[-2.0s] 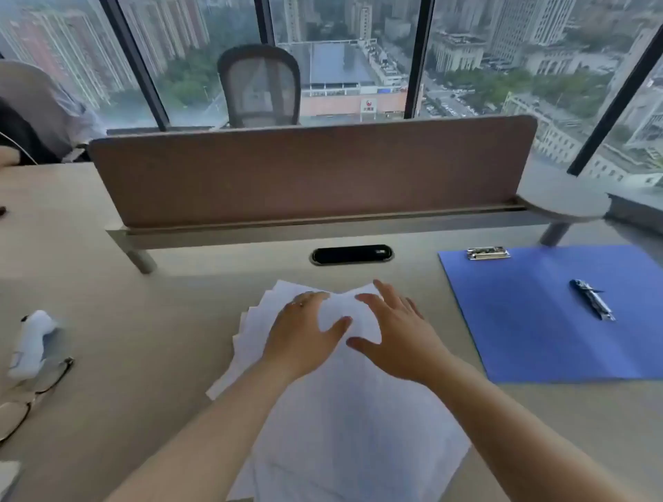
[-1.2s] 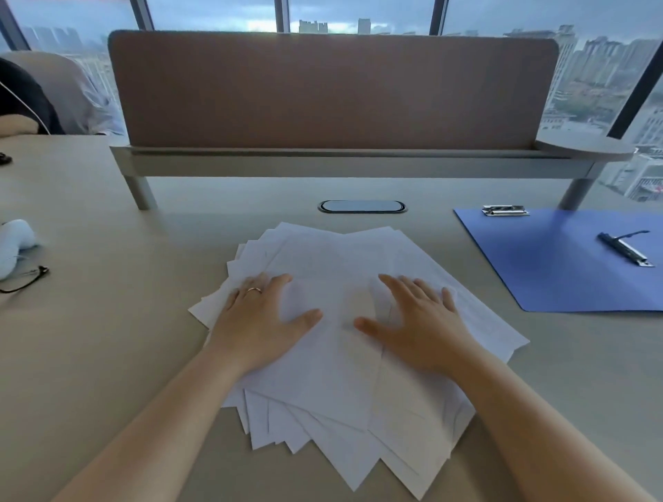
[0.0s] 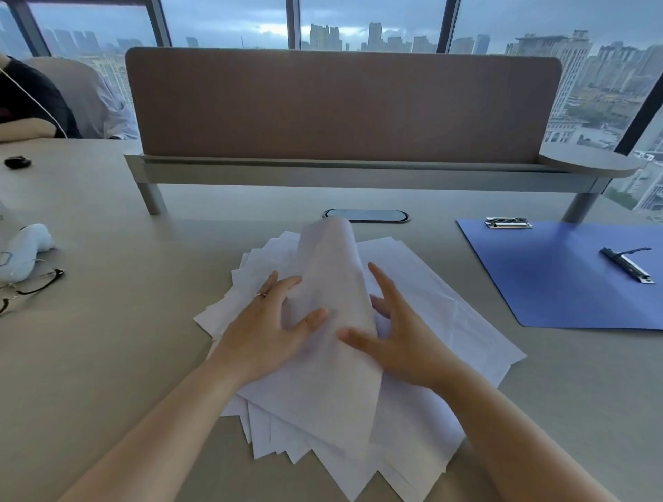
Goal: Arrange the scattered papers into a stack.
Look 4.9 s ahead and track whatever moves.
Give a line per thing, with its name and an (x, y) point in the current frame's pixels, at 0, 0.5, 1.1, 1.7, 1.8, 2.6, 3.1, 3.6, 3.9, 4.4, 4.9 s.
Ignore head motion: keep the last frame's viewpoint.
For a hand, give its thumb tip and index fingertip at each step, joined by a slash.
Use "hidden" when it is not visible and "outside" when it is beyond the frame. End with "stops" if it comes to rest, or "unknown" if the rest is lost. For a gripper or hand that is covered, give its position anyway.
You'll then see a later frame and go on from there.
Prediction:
bunch of white paper sheets: (321, 336) (339, 360) (342, 340) (279, 256) (267, 253) (321, 322) (264, 255) (310, 296) (311, 304) (321, 321) (252, 259)
white paper sheet: hidden hidden hidden (370, 349) (371, 350) (343, 333) hidden hidden hidden hidden hidden
white paper sheet: hidden hidden hidden hidden hidden hidden (361, 352) (373, 374) (374, 382) hidden hidden
left hand: (326, 313)/(304, 275) (295, 281)/(266, 259) (294, 307)/(297, 295) (247, 276)/(264, 280) (248, 278)/(254, 281) (277, 287)/(261, 259) (251, 283)/(260, 296) (262, 278)/(270, 269) (258, 275)/(263, 268) (268, 285)/(253, 259) (256, 270)/(254, 282)
right hand: (336, 333)/(366, 262) (390, 318)/(390, 243) (387, 307)/(419, 255) (367, 335)/(409, 282) (370, 331)/(411, 284) (409, 283)/(398, 286) (369, 346)/(416, 280) (384, 337)/(408, 306) (414, 295)/(410, 304) (398, 292)/(378, 290) (366, 340)/(402, 281)

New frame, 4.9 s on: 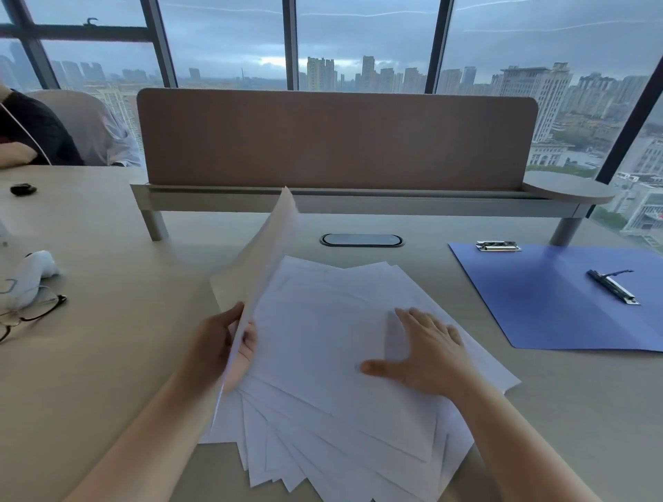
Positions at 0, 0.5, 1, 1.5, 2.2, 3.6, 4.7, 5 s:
bunch of white paper sheets: (252, 285) (286, 294) (297, 311) (313, 334) (286, 291) (267, 283) (281, 284) (268, 276)
white paper sheet: (342, 357) (356, 377) (369, 403) hidden hidden hidden hidden hidden
left hand: (256, 296)/(254, 307) (250, 307)/(266, 319) (244, 294)/(251, 294) (255, 298)/(253, 291) (249, 300)/(264, 299) (254, 307)/(256, 311) (266, 299)/(260, 293) (256, 293)/(253, 308)
right hand: (363, 363)/(397, 304) (352, 339)/(395, 305) (400, 317)/(397, 328) (383, 324)/(363, 315) (387, 295)/(384, 322) (365, 352)/(392, 306) (381, 315)/(395, 304) (348, 345)/(391, 304)

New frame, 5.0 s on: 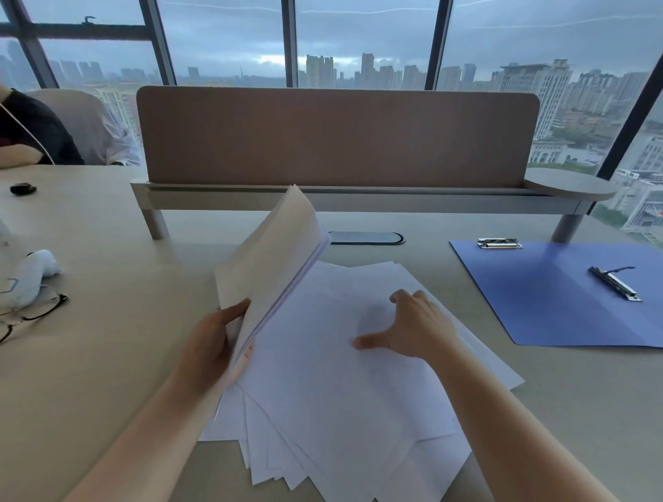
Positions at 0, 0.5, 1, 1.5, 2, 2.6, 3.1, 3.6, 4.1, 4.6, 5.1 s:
bunch of white paper sheets: (269, 274) (295, 299) (320, 331) (312, 328) (286, 280) (262, 272) (254, 265) (283, 273) (288, 289) (335, 335) (338, 345)
white paper sheet: (337, 378) (351, 401) hidden hidden hidden hidden hidden hidden hidden hidden hidden
white paper sheet: hidden hidden hidden hidden (328, 382) (328, 382) (340, 386) (354, 390) (362, 381) hidden hidden
left hand: (257, 291)/(255, 306) (248, 300)/(253, 287) (264, 299)/(268, 288) (252, 297)/(240, 283) (256, 304)/(269, 306) (250, 305)/(251, 302) (240, 306)/(242, 301) (254, 301)/(272, 304) (242, 298)/(250, 289) (280, 311)/(292, 308) (288, 317)/(301, 310)
right hand: (350, 343)/(392, 302) (379, 328)/(375, 340) (383, 333)/(364, 316) (388, 291)/(370, 307) (412, 279)/(400, 285) (349, 347)/(398, 304) (306, 362)/(348, 305) (356, 319)/(388, 298) (382, 319)/(390, 334) (397, 295)/(387, 301) (376, 310)/(369, 307)

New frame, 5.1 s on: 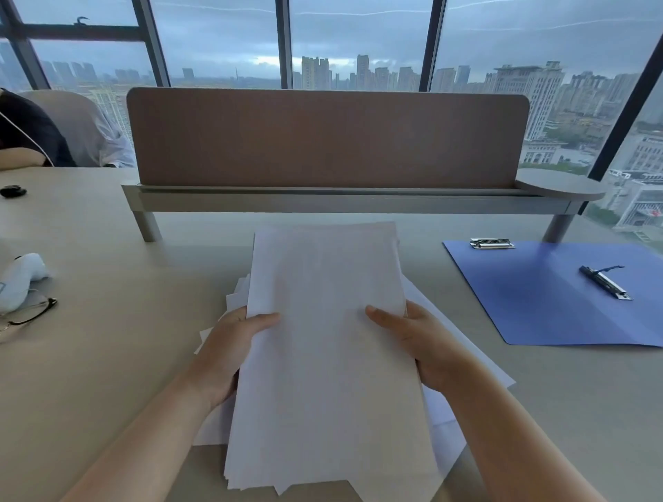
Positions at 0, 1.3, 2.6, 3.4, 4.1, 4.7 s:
bunch of white paper sheets: (329, 347) (222, 262) (322, 315) (295, 293) (258, 278) (293, 292)
white paper sheet: hidden hidden hidden (400, 365) (384, 349) (397, 352)
left hand: (279, 319)/(293, 312) (237, 306)/(240, 298) (278, 315)/(284, 303) (258, 308)/(274, 313) (239, 309)/(250, 315) (256, 305)/(264, 302)
right hand: (367, 311)/(361, 308) (393, 298)/(415, 293) (390, 311)/(369, 294) (390, 287)/(387, 294) (384, 333)/(429, 301) (425, 309)/(426, 311)

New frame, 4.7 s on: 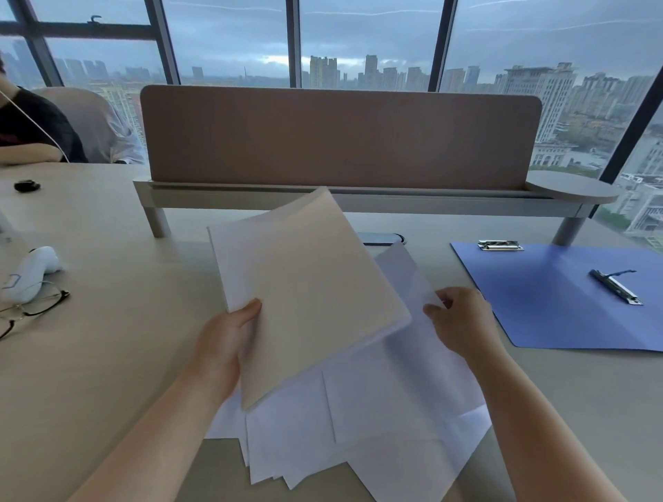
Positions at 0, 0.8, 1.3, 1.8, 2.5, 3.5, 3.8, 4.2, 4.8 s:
bunch of white paper sheets: (300, 290) (322, 319) (267, 276) (268, 275) (245, 253) (301, 300) (273, 278) (279, 276) (315, 321)
white paper sheet: hidden hidden (338, 324) (338, 325) (333, 288) hidden hidden hidden hidden
white paper sheet: hidden hidden hidden hidden (324, 391) (324, 391) (324, 391) (333, 379) hidden
left hand: (264, 302)/(272, 298) (280, 313)/(280, 289) (250, 306)/(256, 302) (255, 304)/(259, 292) (221, 305)/(234, 282) (262, 298)/(254, 281) (246, 301)/(250, 298) (252, 302)/(256, 295) (262, 302)/(266, 288)
right hand: (432, 310)/(433, 312) (388, 310)/(371, 303) (372, 315)/(387, 295) (337, 376)/(354, 312) (394, 292)/(376, 286) (391, 293)/(378, 291) (410, 290)/(408, 295) (379, 311)/(384, 310) (390, 313)/(368, 307)

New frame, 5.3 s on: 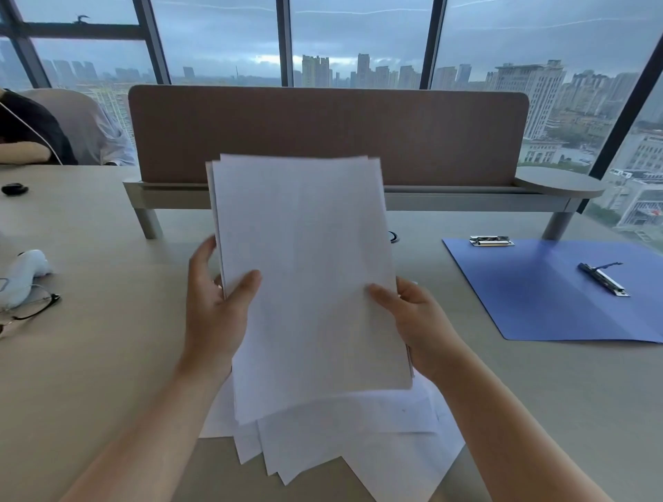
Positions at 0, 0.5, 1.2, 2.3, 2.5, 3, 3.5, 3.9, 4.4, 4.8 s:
bunch of white paper sheets: (309, 285) (326, 258) (204, 263) (231, 255) (231, 256) (232, 256) (256, 258) (281, 267) (319, 251) (321, 255)
white paper sheet: hidden hidden (325, 321) (324, 322) (323, 323) (333, 344) (330, 355) (334, 375) hidden hidden
left hand: (257, 274)/(227, 236) (294, 293)/(298, 281) (220, 300)/(230, 280) (240, 292)/(242, 293) (240, 292)/(242, 292) (240, 291)/(244, 293) (251, 291)/(258, 295) (258, 296)/(260, 289) (274, 276)/(275, 261) (278, 281)/(246, 247)
right hand: (371, 284)/(360, 287) (365, 298)/(360, 297) (340, 322)/(358, 300) (321, 298)/(368, 267) (321, 298)/(367, 275) (375, 303)/(384, 314) (361, 301)/(372, 316) (368, 334)/(359, 337) (400, 250)/(373, 264) (367, 295)/(358, 294)

